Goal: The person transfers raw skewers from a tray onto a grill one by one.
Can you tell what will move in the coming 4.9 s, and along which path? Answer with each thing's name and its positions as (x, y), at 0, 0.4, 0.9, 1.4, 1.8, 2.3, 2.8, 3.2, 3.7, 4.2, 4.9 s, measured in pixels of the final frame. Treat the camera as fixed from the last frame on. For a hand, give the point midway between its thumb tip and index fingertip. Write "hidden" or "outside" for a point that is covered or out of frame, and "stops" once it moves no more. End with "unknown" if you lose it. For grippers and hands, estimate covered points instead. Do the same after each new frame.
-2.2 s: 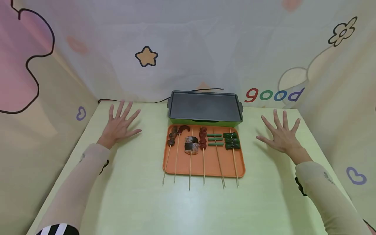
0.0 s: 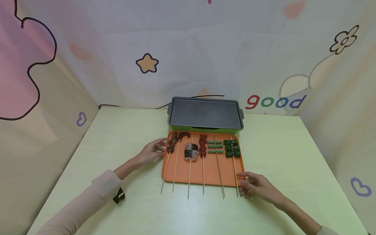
dark green pepper skewer: (233, 151) (233, 151) (233, 151) (235, 150) (234, 148) (228, 141) (228, 131) (231, 121) (231, 114) stops
right hand: (237, 175) (237, 180) (238, 180) (241, 180) (242, 182) (239, 177) (237, 165) (236, 152) (235, 143) (236, 140) (235, 139)

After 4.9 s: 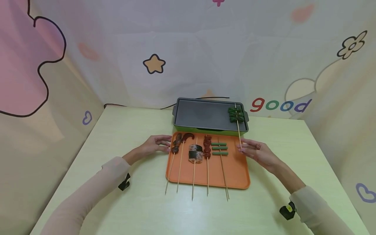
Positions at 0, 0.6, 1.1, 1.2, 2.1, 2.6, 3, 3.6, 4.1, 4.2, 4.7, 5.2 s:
green bean skewer: (220, 151) (220, 151) (220, 151) (220, 151) (220, 151) (222, 151) (222, 149) (217, 146) (216, 135) (215, 132) (220, 122) (224, 115)
right hand: (240, 142) (239, 164) (232, 180) (231, 181) (227, 185) (227, 184) (229, 186) (228, 187) (226, 175) (225, 172) (225, 159) (228, 149)

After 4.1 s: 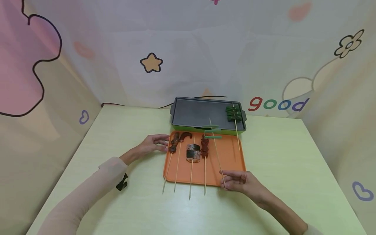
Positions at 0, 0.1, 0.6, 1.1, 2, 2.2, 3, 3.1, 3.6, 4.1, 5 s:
green bean skewer: (213, 134) (212, 131) (217, 121) (222, 115) (218, 113) stops
right hand: (223, 174) (222, 171) (223, 158) (225, 148) (221, 140) (220, 139) (223, 147) (224, 150) (218, 171) (209, 181) (210, 178)

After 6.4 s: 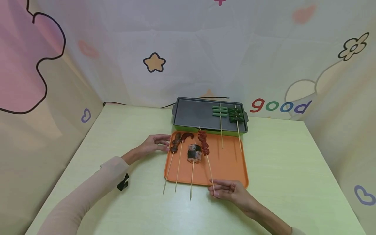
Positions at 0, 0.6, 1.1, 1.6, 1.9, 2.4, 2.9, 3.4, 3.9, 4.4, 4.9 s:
red meat skewer: (204, 146) (205, 130) (208, 119) stops
left hand: (173, 141) (173, 141) (173, 141) (173, 141) (173, 141) (173, 141) (173, 141) (173, 141) (173, 140) (171, 148) (168, 169)
right hand: (213, 181) (209, 164) (209, 148) (207, 143) (207, 143) (209, 144) (217, 154) (237, 160) (242, 153) stops

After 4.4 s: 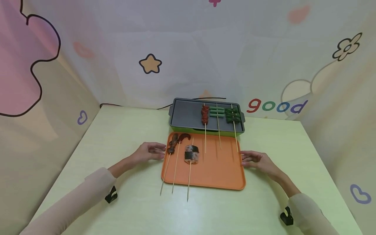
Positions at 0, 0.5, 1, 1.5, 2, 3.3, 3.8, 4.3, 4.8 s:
brown meat skewer: (173, 146) (173, 146) (173, 146) (172, 147) (170, 144) (173, 115) (177, 109) stops
left hand: (168, 149) (165, 170) (169, 176) (168, 176) (166, 176) (172, 150) (176, 138) stops

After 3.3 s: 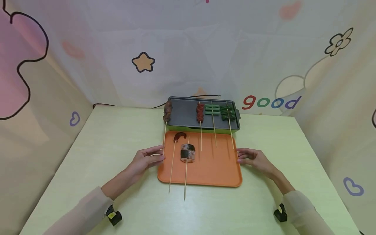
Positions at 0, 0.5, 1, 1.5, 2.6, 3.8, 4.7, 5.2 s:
brown meat skewer: (167, 114) (172, 107) stops
curved red tentacle skewer: (176, 137) (176, 137) (176, 137) (176, 137) (176, 137) (176, 137) (179, 134) (182, 123)
left hand: (167, 149) (172, 136) (172, 134) (170, 135) (172, 178) (174, 173) (174, 177) (177, 168)

